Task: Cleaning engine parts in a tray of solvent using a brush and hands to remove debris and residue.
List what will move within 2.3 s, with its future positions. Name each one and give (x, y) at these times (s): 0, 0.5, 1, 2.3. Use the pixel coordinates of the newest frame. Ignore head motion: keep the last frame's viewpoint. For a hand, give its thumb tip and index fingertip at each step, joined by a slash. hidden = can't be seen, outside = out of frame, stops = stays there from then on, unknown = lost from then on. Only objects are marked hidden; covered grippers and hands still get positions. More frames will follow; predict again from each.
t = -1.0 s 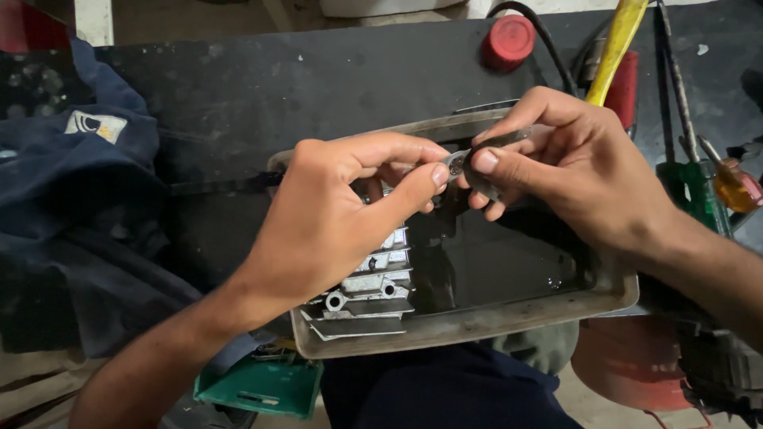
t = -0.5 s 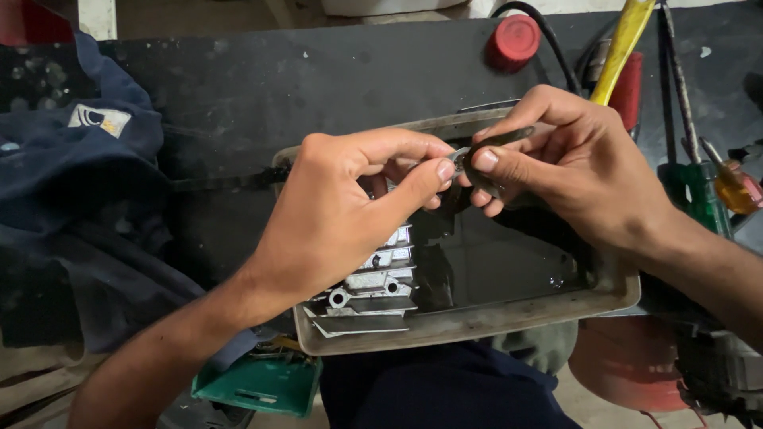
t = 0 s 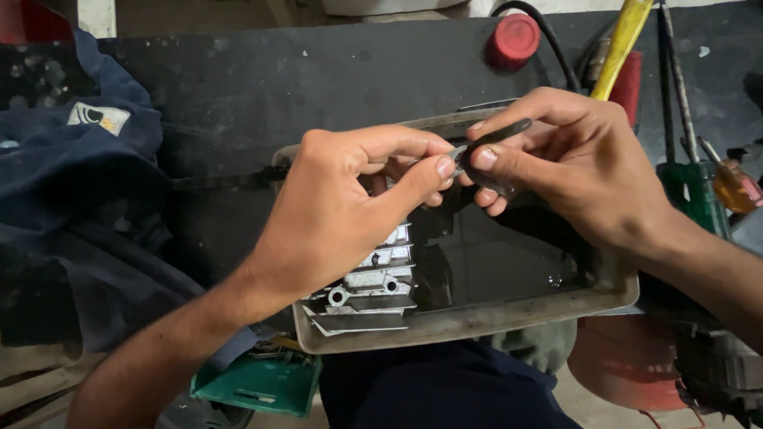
folded dark piece of sandpaper: (479, 148) (477, 149) (499, 153) (474, 161)
left hand: (451, 166)/(460, 155) (453, 166)/(461, 159) (447, 163)/(456, 158) (450, 171)/(461, 173)
right hand: (480, 162)/(471, 140) (478, 165)/(470, 147) (503, 149)/(504, 134) (475, 175)/(476, 163)

